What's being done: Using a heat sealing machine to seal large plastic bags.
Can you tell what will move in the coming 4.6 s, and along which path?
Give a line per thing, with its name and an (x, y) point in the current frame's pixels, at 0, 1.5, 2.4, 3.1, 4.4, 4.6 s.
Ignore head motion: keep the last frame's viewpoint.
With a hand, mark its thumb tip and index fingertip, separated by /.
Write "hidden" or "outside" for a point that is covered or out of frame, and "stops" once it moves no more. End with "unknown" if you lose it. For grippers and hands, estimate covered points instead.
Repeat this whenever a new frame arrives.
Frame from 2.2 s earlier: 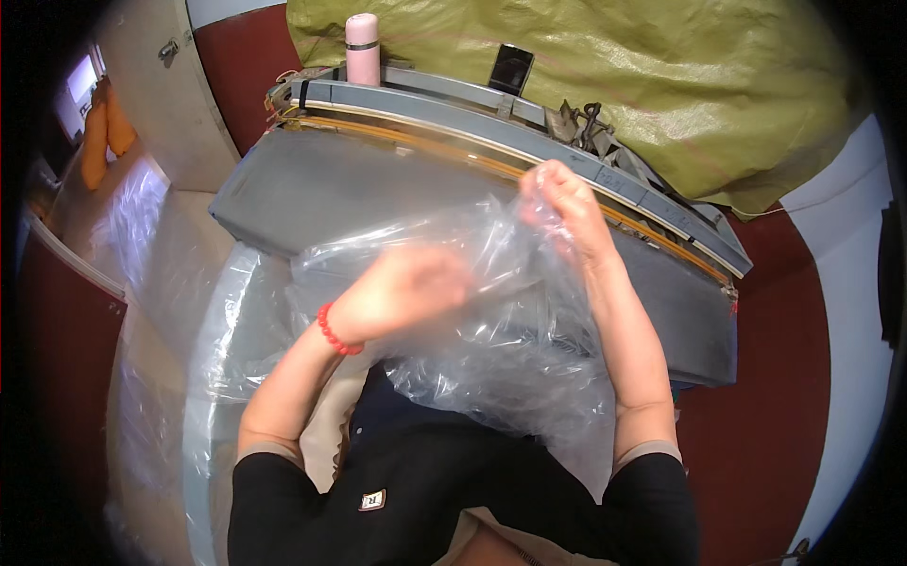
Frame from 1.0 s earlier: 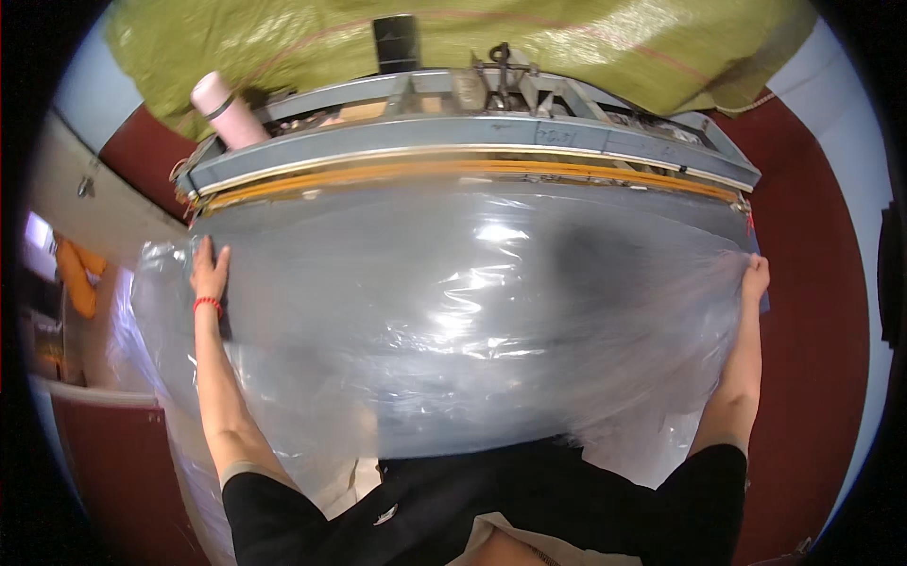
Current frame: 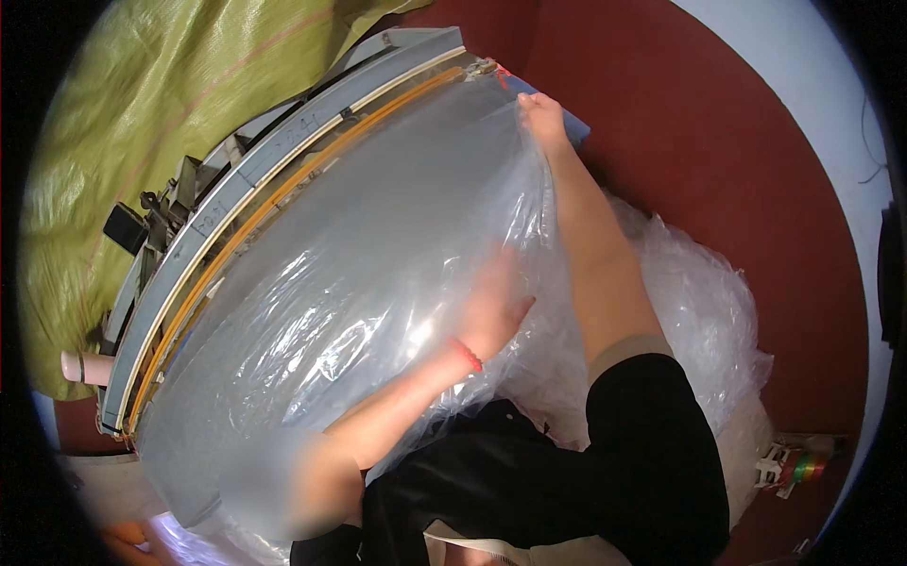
large clear plastic bag: (404, 318) (321, 415) (306, 407) (327, 413) (306, 325) (303, 334)
left hand: (529, 292)/(516, 249) (223, 527)/(224, 520) (181, 451)/(171, 440) (184, 419)/(176, 420) (138, 418)/(142, 419) (140, 420)/(141, 419)
right hand: (521, 96)/(521, 107) (545, 86)/(552, 91) (548, 90)/(555, 93) (620, 90)/(612, 91) (468, 65)/(470, 72) (475, 64)/(473, 70)

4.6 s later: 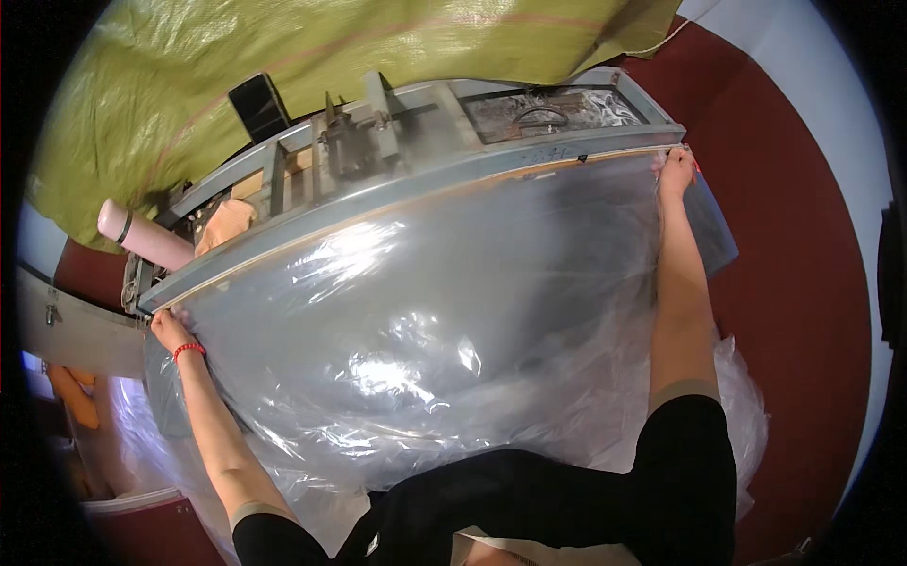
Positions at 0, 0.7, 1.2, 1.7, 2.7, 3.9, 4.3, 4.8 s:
large clear plastic bag: (432, 325) (356, 417) (344, 457) (423, 437) (506, 357) (390, 419) (391, 357) (399, 387)
left hand: (163, 310)/(166, 310) (180, 400)/(179, 399) (226, 473)/(222, 467) (189, 454)/(187, 445) (385, 329)/(389, 295) (136, 461)/(142, 453) (234, 387)/(223, 350) (259, 356)/(247, 339)
right hand: (673, 145)/(668, 149) (653, 153)/(657, 134) (280, 350)/(286, 343) (763, 244)/(763, 246) (723, 223)/(726, 226) (718, 212)/(723, 215) stops

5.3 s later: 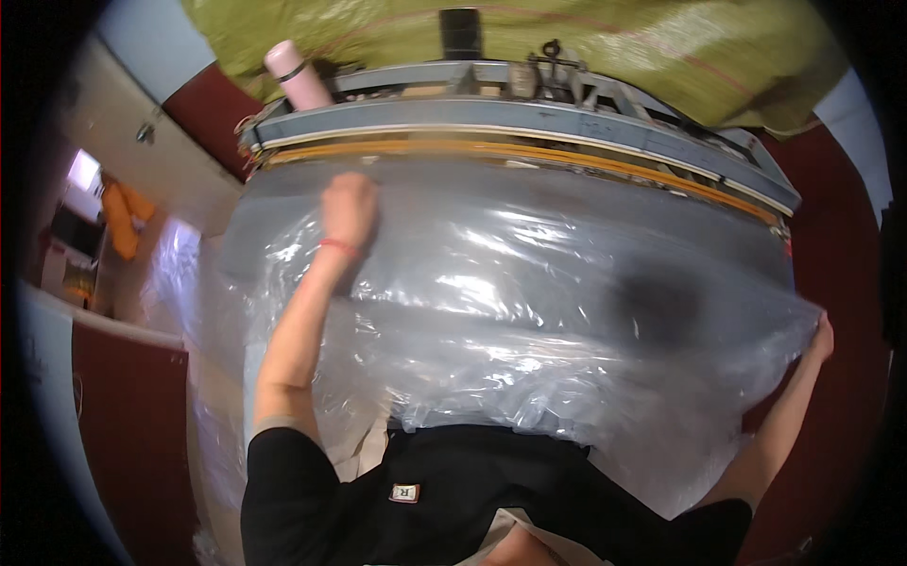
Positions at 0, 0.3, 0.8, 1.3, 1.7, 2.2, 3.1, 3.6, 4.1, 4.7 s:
large clear plastic bag: (510, 325) (550, 293) (554, 274) (537, 285) (459, 314) (450, 335) (518, 304) (568, 328) (595, 356) (572, 327)
left hand: (365, 187)/(361, 187) (296, 169)/(301, 175) (293, 156)/(294, 166) (296, 172)/(299, 170) (289, 234)/(291, 232) (291, 339)/(287, 343) (266, 217)/(249, 205) (471, 198)/(477, 196) (658, 352)/(679, 346) (407, 219)/(451, 170)
right hand: (822, 306)/(815, 303) (780, 240)/(779, 241) (767, 216)/(767, 222) (781, 229)/(779, 229) (702, 142)/(705, 126) (529, 194)/(532, 196) (787, 301)/(789, 306) (784, 295)/(788, 303) stops

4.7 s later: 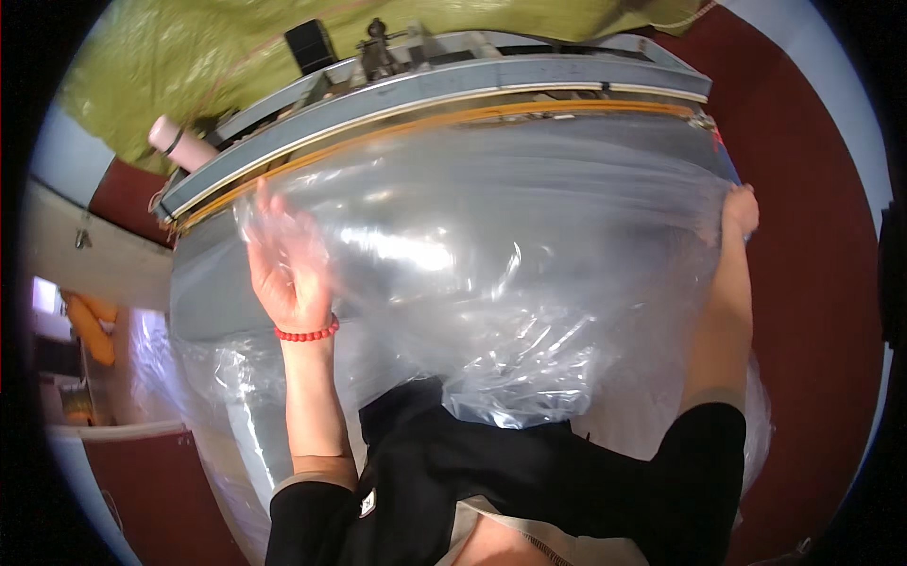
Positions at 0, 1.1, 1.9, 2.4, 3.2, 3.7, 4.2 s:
large clear plastic bag: (482, 290) (422, 291) (446, 287) (475, 284) (453, 250) (442, 268) (379, 341)
left hand: (252, 248)/(285, 186) (270, 212)/(254, 191) (317, 187)/(308, 190) (272, 183)/(279, 193) (216, 209)/(221, 209) (235, 221)/(242, 231) (259, 254)/(259, 256)
right hand: (734, 184)/(743, 191) (735, 182)/(741, 190) (763, 214)/(759, 218) (770, 181)/(761, 184) (679, 110)/(682, 114) (730, 156)/(729, 159) (393, 173)/(377, 135)

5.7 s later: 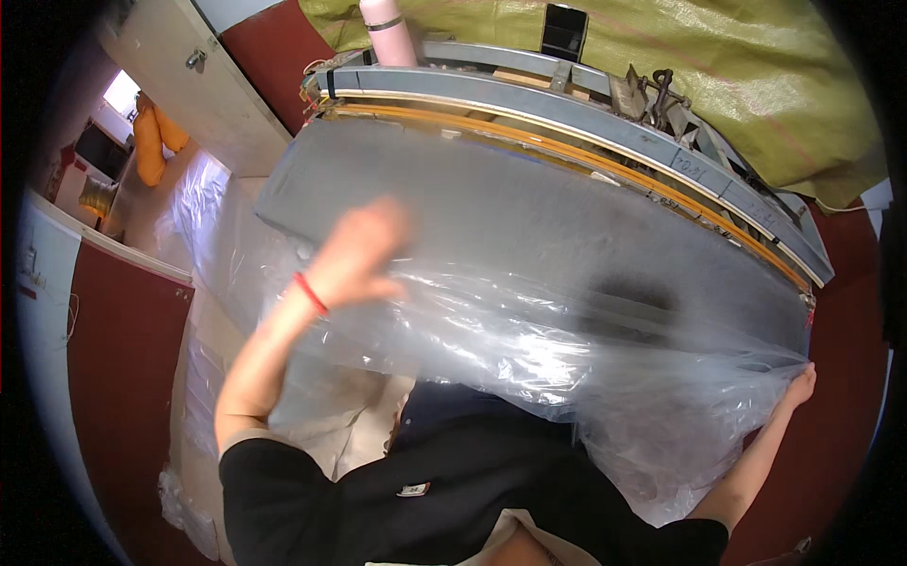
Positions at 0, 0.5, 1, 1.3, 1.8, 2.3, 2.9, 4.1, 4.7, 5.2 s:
large clear plastic bag: (524, 347) (492, 326) (495, 315) (539, 312) (605, 370) (649, 360) (613, 428) (548, 355) (544, 346) (516, 334)
left hand: (389, 271)/(398, 236) (208, 213)/(211, 199) (292, 194)/(277, 178) (316, 160)/(309, 147) (670, 286)/(672, 285) (743, 397)/(738, 390) (515, 486)/(542, 480) (253, 260)/(260, 255) (147, 132)/(140, 141) (360, 244)/(360, 210)

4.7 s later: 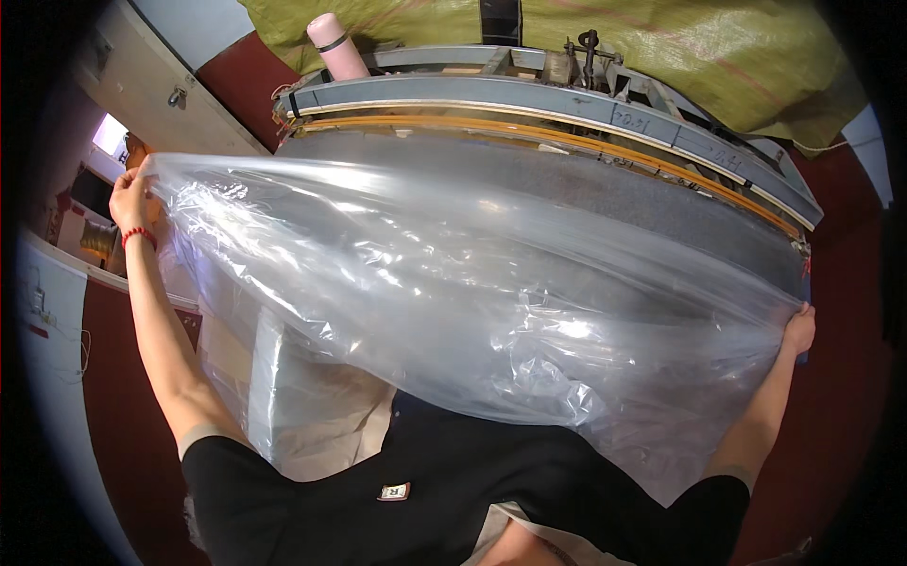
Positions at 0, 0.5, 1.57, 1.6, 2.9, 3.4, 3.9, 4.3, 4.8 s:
large clear plastic bag: (489, 304) (491, 311) (517, 320) (522, 319) (530, 276) (487, 284) (490, 311) (511, 302) (528, 287)
left hand: (149, 159)/(144, 168) (341, 239)/(338, 210) (373, 190)/(364, 186) (363, 180)/(357, 178) (330, 132)/(329, 131) (299, 210)/(296, 199) (327, 219)/(331, 216) (363, 222)/(360, 223) (388, 153)/(386, 150)
right hand: (808, 305)/(807, 314) (810, 308)/(809, 317) (832, 361)/(831, 359) (833, 351)/(833, 349) (785, 192)/(792, 192) (665, 222)/(672, 225) (771, 299)/(774, 309) (771, 298)/(774, 309) (777, 332)/(779, 343)

